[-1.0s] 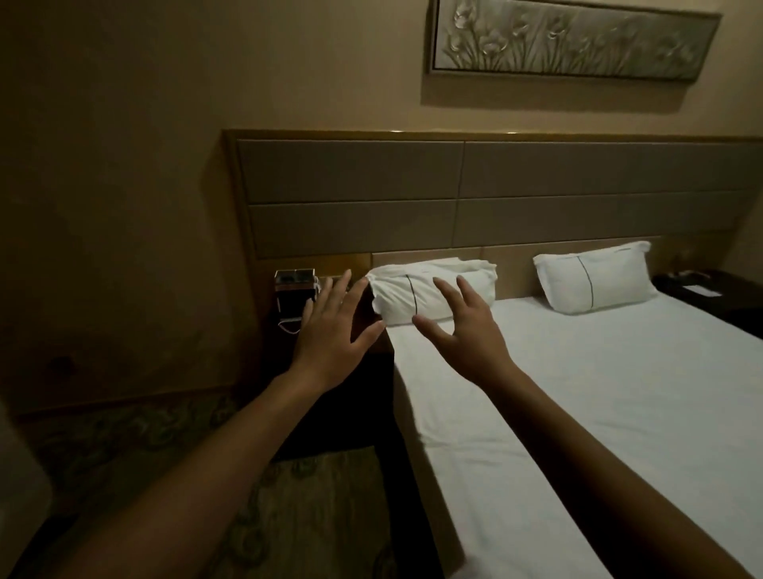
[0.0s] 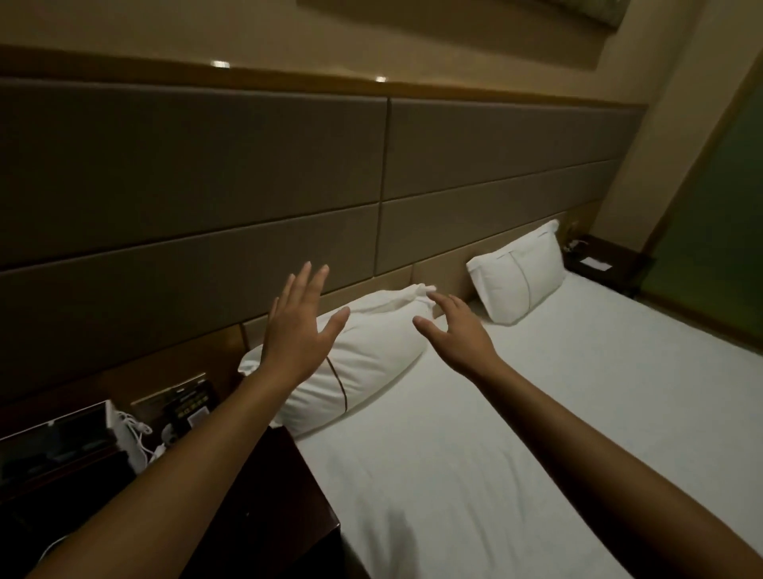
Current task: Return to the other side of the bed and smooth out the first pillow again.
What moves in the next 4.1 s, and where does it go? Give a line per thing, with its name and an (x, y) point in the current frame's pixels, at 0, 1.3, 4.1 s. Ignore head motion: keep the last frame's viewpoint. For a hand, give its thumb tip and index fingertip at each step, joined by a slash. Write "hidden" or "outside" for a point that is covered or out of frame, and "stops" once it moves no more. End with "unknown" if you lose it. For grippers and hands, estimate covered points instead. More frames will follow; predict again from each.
white pillow with brown stripe: (352, 355) (350, 360) (407, 326)
left hand: (349, 306)/(326, 267) (301, 383)/(280, 407) (355, 312)/(364, 320)
right hand: (414, 320)/(428, 294) (401, 289)/(398, 296) (464, 259)/(473, 261)

